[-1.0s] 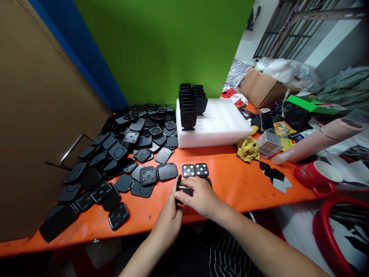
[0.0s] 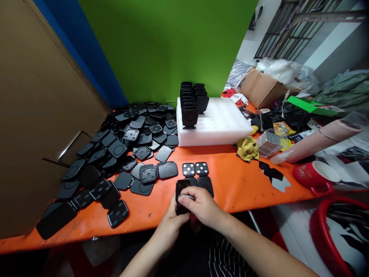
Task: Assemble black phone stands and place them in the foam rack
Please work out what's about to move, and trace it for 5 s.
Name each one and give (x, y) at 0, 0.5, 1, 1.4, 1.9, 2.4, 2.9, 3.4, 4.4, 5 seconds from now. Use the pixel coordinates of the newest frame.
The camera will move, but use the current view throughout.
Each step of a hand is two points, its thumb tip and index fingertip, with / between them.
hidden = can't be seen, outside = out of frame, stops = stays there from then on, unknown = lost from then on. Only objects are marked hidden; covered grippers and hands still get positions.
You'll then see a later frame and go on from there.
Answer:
black folding phone stand: (182, 197) (183, 204) (172, 205) (179, 215) (164, 202) (177, 214) (188, 198) (217, 177) stops
black folding phone stand: (158, 172) (158, 172) (158, 172) (158, 172) (158, 172) (158, 172) (158, 172) (158, 172) (154, 165) (145, 158)
small metal blade: (187, 197) (191, 196) (183, 196) (180, 200) (177, 205) (193, 203) (207, 202) (226, 177) (226, 173) (219, 174)
left hand: (188, 212)/(185, 189) (181, 218)/(183, 195) (176, 201)/(180, 194) (175, 221)/(185, 202) (167, 197)/(168, 195) (178, 226)/(186, 214) (187, 193)/(187, 187) (220, 203)/(218, 181) (155, 170)/(151, 160) (145, 160)/(140, 159)
right hand: (181, 197)/(183, 204) (185, 196)/(189, 206) (184, 191)/(182, 204) (186, 199)/(188, 213) (182, 197)/(175, 211) (188, 201)/(188, 213) (201, 204)/(199, 205) (222, 176)/(227, 183) (225, 174)/(222, 171) (218, 178)/(215, 173)

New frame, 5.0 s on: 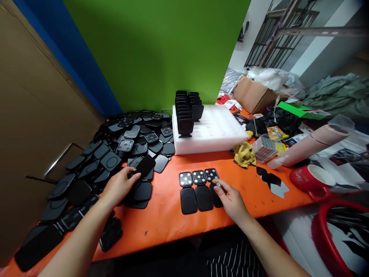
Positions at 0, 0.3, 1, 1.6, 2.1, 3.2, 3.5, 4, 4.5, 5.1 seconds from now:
black folding phone stand: (140, 169) (155, 181) (163, 196) (185, 205) (185, 205) (191, 225) (183, 219) (186, 225) (178, 217) (189, 219)
small metal blade: (217, 183) (216, 187) (194, 204) (189, 200) (187, 206) (200, 212) (199, 212) (196, 212) stops
left hand: (139, 172)/(135, 171) (149, 187)/(150, 183) (171, 197)/(170, 187) (187, 223)/(184, 199) (189, 219)/(182, 196) (192, 243)/(192, 211) (188, 226)/(187, 207) (185, 233)/(191, 215) (181, 219)/(182, 209) (185, 228)/(193, 207)
right hand: (217, 187)/(213, 182) (212, 191)/(208, 185) (188, 203)/(186, 212) (188, 206)/(188, 206) (187, 207)/(188, 213) (193, 212)/(199, 223) (191, 210)/(189, 222) (196, 208)/(194, 224) (198, 204)/(193, 220) (192, 208)/(191, 221)

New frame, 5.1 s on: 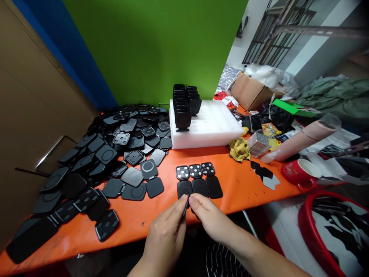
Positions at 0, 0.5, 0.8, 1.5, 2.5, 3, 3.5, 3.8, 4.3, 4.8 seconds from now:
black folding phone stand: (186, 208) (174, 200) (177, 202) (198, 196) (214, 177) stops
black folding phone stand: (152, 178) (152, 178) (152, 178) (152, 178) (152, 178) (152, 178) (152, 178) (152, 178) (154, 177) (167, 188)
small metal blade: (190, 202) (190, 203) (187, 197) (214, 197) (247, 183) (270, 250) hidden hidden hidden hidden
long metal rod tool: (250, 226) (250, 226) (250, 226) (250, 226) (250, 226) (250, 226) (271, 251) (271, 254) (250, 243) (227, 231)
left hand: (181, 217)/(189, 197) (174, 197)/(174, 191) (178, 207)/(180, 196) (196, 199)/(197, 191) (233, 203)/(229, 183) (234, 204)/(230, 183) unknown
right hand: (189, 198)/(188, 210) (192, 193)/(186, 207) (190, 195)/(187, 211) (214, 194)/(211, 202) (245, 183)/(239, 180) (271, 252)/(261, 241) (269, 260)/(261, 251) (251, 221)/(245, 216) (229, 238)/(220, 234) (209, 210)/(200, 215)

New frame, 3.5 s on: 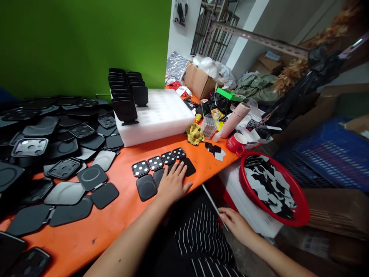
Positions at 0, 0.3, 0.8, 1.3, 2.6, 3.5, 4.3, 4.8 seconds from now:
black folding phone stand: (99, 186) (99, 186) (101, 186) (119, 192) (146, 200) (140, 205) (143, 205) (144, 198)
long metal rod tool: (215, 208) (215, 209) (199, 209) (179, 209) (178, 187) (159, 195) (163, 195) (165, 195)
right hand: (221, 214)/(216, 210) (207, 191)/(204, 189) (190, 213)/(184, 212) (169, 196)/(163, 205) (142, 207)/(148, 202) (140, 207)/(140, 212) (145, 198)/(148, 209) (138, 207)/(144, 213)

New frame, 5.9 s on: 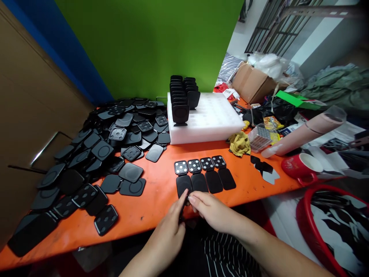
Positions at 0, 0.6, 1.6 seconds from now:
black folding phone stand: (186, 205) (187, 212) (180, 220)
left hand: (183, 223)/(186, 192) (184, 225)/(190, 203) (180, 222)/(188, 209)
right hand: (191, 196)/(192, 210) (185, 208)/(188, 220) (189, 206)/(188, 220)

